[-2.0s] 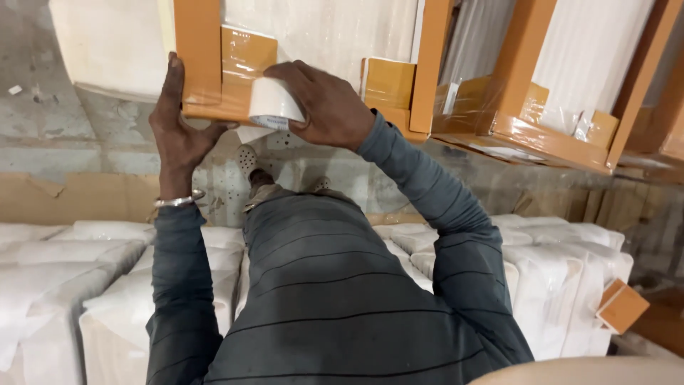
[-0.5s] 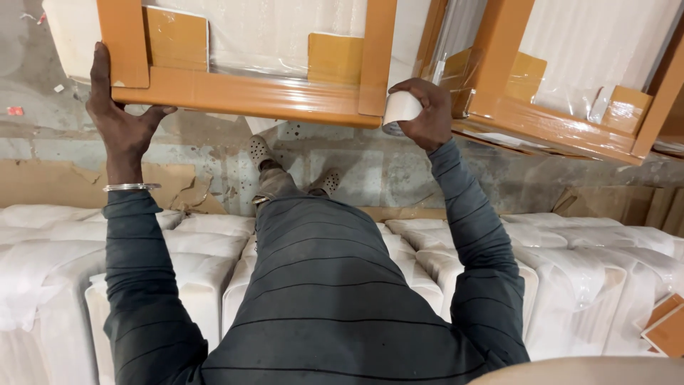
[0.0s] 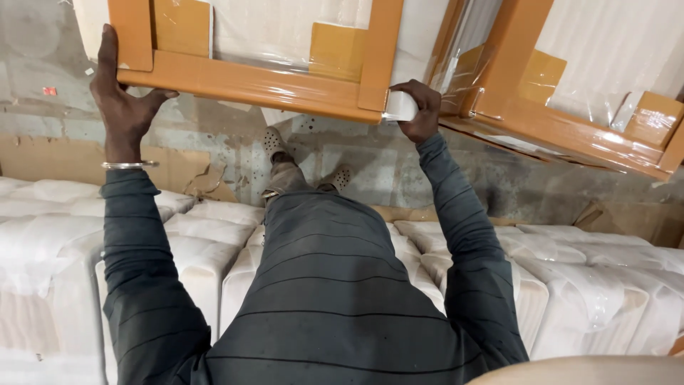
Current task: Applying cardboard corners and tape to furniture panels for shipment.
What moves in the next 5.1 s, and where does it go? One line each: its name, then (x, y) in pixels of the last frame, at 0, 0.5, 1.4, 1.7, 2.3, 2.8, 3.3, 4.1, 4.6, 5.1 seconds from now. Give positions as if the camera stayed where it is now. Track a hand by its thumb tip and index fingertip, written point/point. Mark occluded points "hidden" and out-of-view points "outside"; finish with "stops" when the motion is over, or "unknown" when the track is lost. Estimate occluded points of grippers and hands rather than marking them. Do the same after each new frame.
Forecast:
roll of clear tape: (400, 106) (440, 103) (479, 101) (480, 97) (482, 91) (495, 92) (490, 106) (450, 90) (459, 83) hidden
left hand: (185, 95)/(113, 36) (348, 130)/(323, 60) (448, 119)/(464, 76) (450, 113)/(475, 65) (462, 97)/(477, 54) (469, 98)/(494, 52) (475, 108)/(493, 83) (438, 94)/(459, 67) (423, 86)/(443, 62) (453, 85)/(454, 60)
right hand: (387, 106)/(393, 91) (432, 96)/(433, 87) (472, 99)/(476, 86) (472, 93)/(480, 79) (475, 89)/(481, 75) (483, 91)/(495, 74) (479, 99)/(495, 85) (451, 101)/(460, 77) (452, 92)/(467, 61) (449, 80)/(445, 68)

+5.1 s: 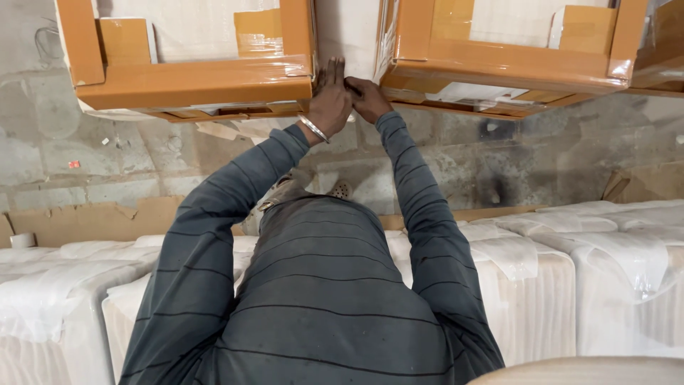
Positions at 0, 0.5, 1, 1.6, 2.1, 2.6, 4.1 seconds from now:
roll of clear tape: hidden hidden hidden (370, 129) (351, 97) (366, 151) (159, 165)
left hand: (346, 100)/(340, 77) (354, 102)/(348, 100) (351, 108)/(346, 104) (349, 115)/(349, 103) (344, 151)/(349, 139) (331, 118)/(333, 106) (53, 167)/(55, 160)
right hand: (346, 96)/(339, 86) (347, 107)/(350, 88) (344, 113)/(350, 111) (371, 121)/(370, 117) (345, 90)/(346, 85) (368, 138)/(368, 135) (165, 195)/(161, 189)

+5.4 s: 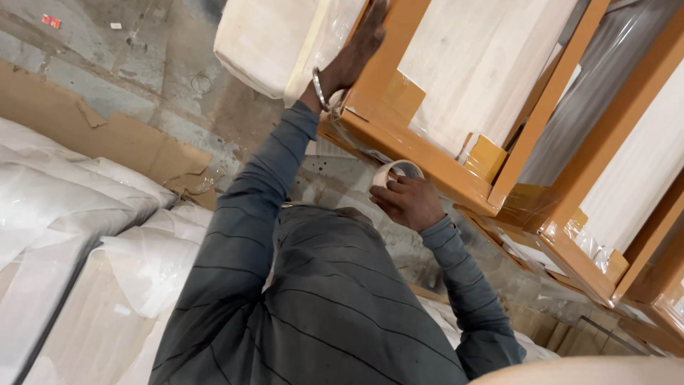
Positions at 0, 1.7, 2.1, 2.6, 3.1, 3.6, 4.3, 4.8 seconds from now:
roll of clear tape: (398, 178) (478, 237) (479, 229) (482, 222) (463, 209) (456, 199) (466, 235) (482, 217)
wrapped panel pack with orange edges: (470, 86) (410, 129) (549, 167) stops
left hand: (374, 42)/(378, 8) (243, 103)/(221, 90) (432, 198)/(415, 162) (436, 190)/(439, 179) (476, 198)/(475, 194) (497, 198)/(493, 193) (500, 189)/(497, 185) (502, 187)/(497, 182)
right hand: (376, 199)/(374, 188) (456, 257)/(457, 252) (455, 250)/(456, 246) (462, 234)/(462, 229) (465, 213)/(466, 209) (470, 190)/(486, 194) (497, 196)/(505, 193) (509, 197)/(507, 195)

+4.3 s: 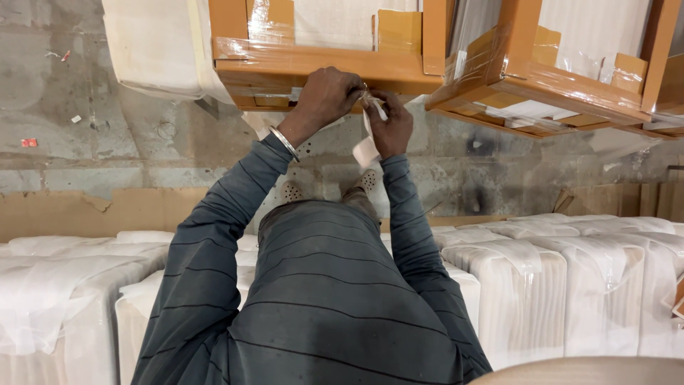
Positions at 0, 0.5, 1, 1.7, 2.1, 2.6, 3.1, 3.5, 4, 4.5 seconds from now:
roll of clear tape: (367, 152) (370, 127) (368, 132) (367, 125) (370, 130) (374, 124) (375, 120) (376, 119) (371, 125) (359, 204)
left hand: (362, 91)/(359, 89) (363, 88)/(358, 86) (373, 91)/(373, 75) (378, 89)/(384, 77) (379, 85)/(384, 78) (382, 82)/(380, 81) (382, 79)/(385, 76) (386, 72)/(384, 71) (383, 62)/(387, 60) (388, 129)/(398, 91)
right hand: (367, 99)/(377, 93) (378, 94)/(379, 93) (382, 91)/(383, 89) (383, 92)/(393, 76) (384, 91)/(387, 82) (388, 87)/(391, 83) (389, 85)/(391, 82) (391, 78)/(395, 76) (355, 134)/(353, 133) (360, 166)/(359, 155)

